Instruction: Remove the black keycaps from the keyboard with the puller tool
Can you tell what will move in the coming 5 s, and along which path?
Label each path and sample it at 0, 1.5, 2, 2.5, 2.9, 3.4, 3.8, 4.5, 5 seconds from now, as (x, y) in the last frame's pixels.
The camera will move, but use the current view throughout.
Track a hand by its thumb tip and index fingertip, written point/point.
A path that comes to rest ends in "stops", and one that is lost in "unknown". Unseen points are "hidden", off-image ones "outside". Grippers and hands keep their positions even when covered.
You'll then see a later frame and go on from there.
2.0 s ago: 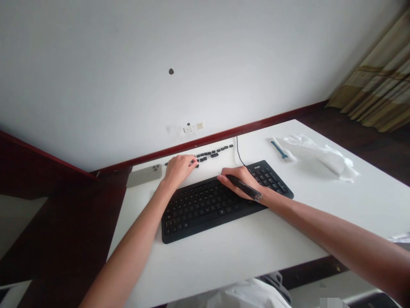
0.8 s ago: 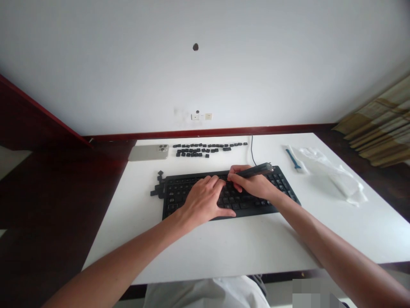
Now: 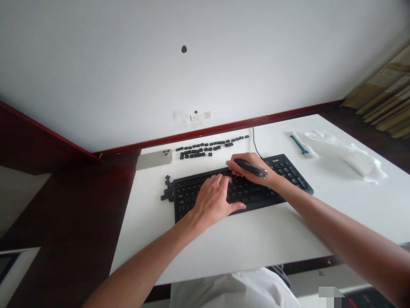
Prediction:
black keycap puller tool: (250, 168) (248, 172) (247, 172) (251, 189) (254, 202) (254, 211) (254, 213) (255, 217) (254, 220)
left hand: (244, 206)/(232, 185) (242, 203)/(232, 185) (243, 203)/(232, 185) (224, 185)/(225, 186) (226, 188)/(226, 188) (224, 186)/(228, 186) (228, 184)/(228, 185) (238, 178)/(247, 169) (262, 194)/(263, 173)
right hand: (228, 163)/(236, 173) (228, 164)/(238, 174) (228, 170)/(243, 180) (235, 182)/(243, 189) (236, 187)/(243, 193) (234, 190)/(239, 196) (228, 199)/(235, 199) (229, 199)/(236, 198) (239, 197)/(241, 203)

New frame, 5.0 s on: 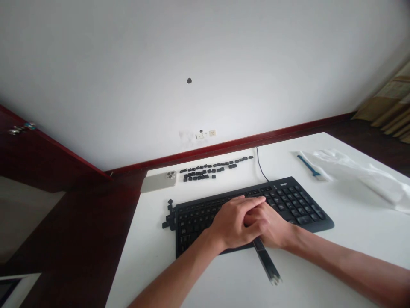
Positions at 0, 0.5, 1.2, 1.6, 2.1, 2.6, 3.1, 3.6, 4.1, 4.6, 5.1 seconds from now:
black keycap puller tool: (265, 258) (264, 257) (262, 257) (263, 258) (274, 233) (281, 207) (277, 215) (273, 215) (272, 215) stops
black keycap: hidden hidden hidden hidden hidden (227, 208) (213, 184) (219, 181) (222, 176) (215, 175) (212, 174)
left hand: (270, 226)/(270, 200) (258, 211)/(265, 204) (254, 207)/(265, 207) (255, 207)/(267, 207) (223, 185)/(228, 186) (240, 212)/(239, 209) (219, 185)/(219, 186) (217, 184)/(219, 180) (222, 181)/(223, 177) (219, 178)/(218, 175) (214, 177)/(215, 175)

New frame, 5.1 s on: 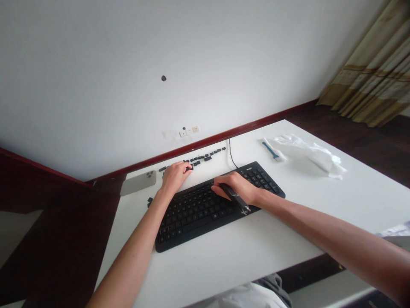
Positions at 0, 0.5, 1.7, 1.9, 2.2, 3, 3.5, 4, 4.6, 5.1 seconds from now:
black keycap puller tool: (233, 196) (237, 189) (236, 184) (236, 185) (231, 191) (229, 190) (231, 201) (234, 203) (240, 220) (242, 221)
left hand: (191, 171)/(192, 169) (184, 177)/(186, 178) (229, 220)/(216, 196) (228, 219)/(216, 196) (229, 220)/(216, 197) (226, 218)/(214, 199) (211, 200)/(211, 199) (212, 201)/(212, 203) (210, 201)/(214, 195) (230, 191)/(237, 186)
right hand: (215, 188)/(222, 194) (216, 182)/(213, 180) (214, 176)/(220, 182) (213, 176)/(220, 182) (210, 180)/(218, 186) (207, 186)/(219, 191) (207, 199)/(215, 200) (221, 203)/(210, 201) (223, 211)/(219, 213) (227, 212)/(225, 216)

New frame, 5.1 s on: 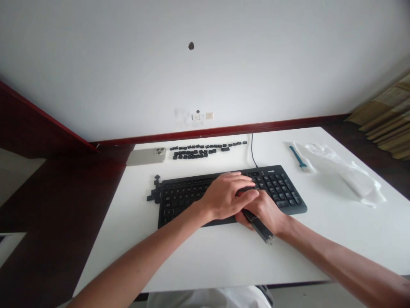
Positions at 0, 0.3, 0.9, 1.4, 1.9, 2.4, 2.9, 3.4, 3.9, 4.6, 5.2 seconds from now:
black keycap puller tool: (257, 225) (258, 229) (256, 230) (257, 231) (257, 232) (259, 235) (270, 217) (287, 180) (287, 176) stops
black keycap: hidden hidden hidden hidden hidden hidden hidden (233, 184) (213, 167) (211, 168) (209, 166)
left hand: (254, 192)/(259, 187) (256, 193)/(263, 193) (250, 191)/(259, 194) (251, 194)/(258, 195) (250, 195)/(256, 196) (252, 196)/(256, 196) (232, 167)/(239, 166) (238, 187)/(243, 183) (217, 169)/(222, 169) (207, 161)/(210, 161) (209, 169)/(213, 167)
right hand: (240, 210)/(237, 214) (240, 209)/(243, 217) (241, 208)/(244, 218) (239, 210)/(245, 217) (241, 210)/(245, 218) (242, 211)/(247, 220) (249, 199)/(240, 196) (269, 165)/(257, 170) (269, 163)/(256, 169) (267, 162)/(256, 169) (265, 164)/(254, 171)

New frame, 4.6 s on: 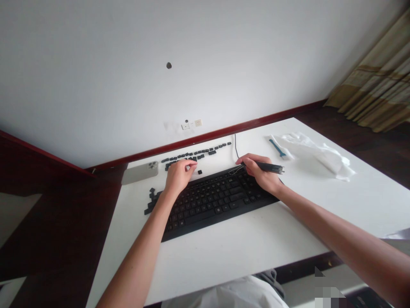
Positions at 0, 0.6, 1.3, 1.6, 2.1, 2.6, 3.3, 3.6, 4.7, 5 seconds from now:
black keycap puller tool: (263, 167) (261, 168) (260, 170) (259, 169) (253, 177) (251, 178) (234, 160) (236, 164) (237, 190) (247, 210)
black keycap: (200, 172) (199, 171) (199, 161) stops
left hand: (196, 166)/(198, 166) (199, 173)/(203, 171) (199, 162)/(200, 164) (201, 163)/(202, 164) (236, 207)/(223, 187) (236, 209)/(222, 189) (237, 208)/(222, 190) (236, 207)/(222, 191) (221, 194)/(219, 181) (219, 192)/(223, 183)
right hand: (244, 158)/(238, 166) (243, 160)/(237, 168) (240, 162)/(235, 169) (241, 161)/(234, 164) (234, 169)/(229, 172) (230, 173)/(228, 176) (216, 168)/(224, 177) (220, 169)/(227, 178) (223, 187)/(236, 192) (231, 197)/(230, 199)

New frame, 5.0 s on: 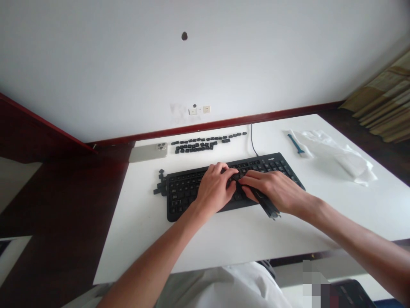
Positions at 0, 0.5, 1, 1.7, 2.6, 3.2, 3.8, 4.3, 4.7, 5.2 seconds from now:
black keycap puller tool: (263, 202) (262, 213) (262, 212) (267, 213) (284, 219) (284, 151) (292, 148) stops
black keycap: hidden hidden hidden hidden hidden (240, 172) (215, 157) (214, 154) stops
left hand: (233, 181)/(238, 172) (262, 173)/(262, 172) (264, 182)/(268, 183) (257, 167)/(265, 179) (255, 172)/(263, 171) (246, 174)/(248, 172) (216, 154)/(218, 157) stops
right hand: (247, 187)/(245, 189) (245, 195)/(241, 193) (245, 197)/(245, 200) (247, 193)/(248, 200) (259, 197)/(259, 203) (266, 140)/(264, 151) (274, 140)/(270, 149) stops

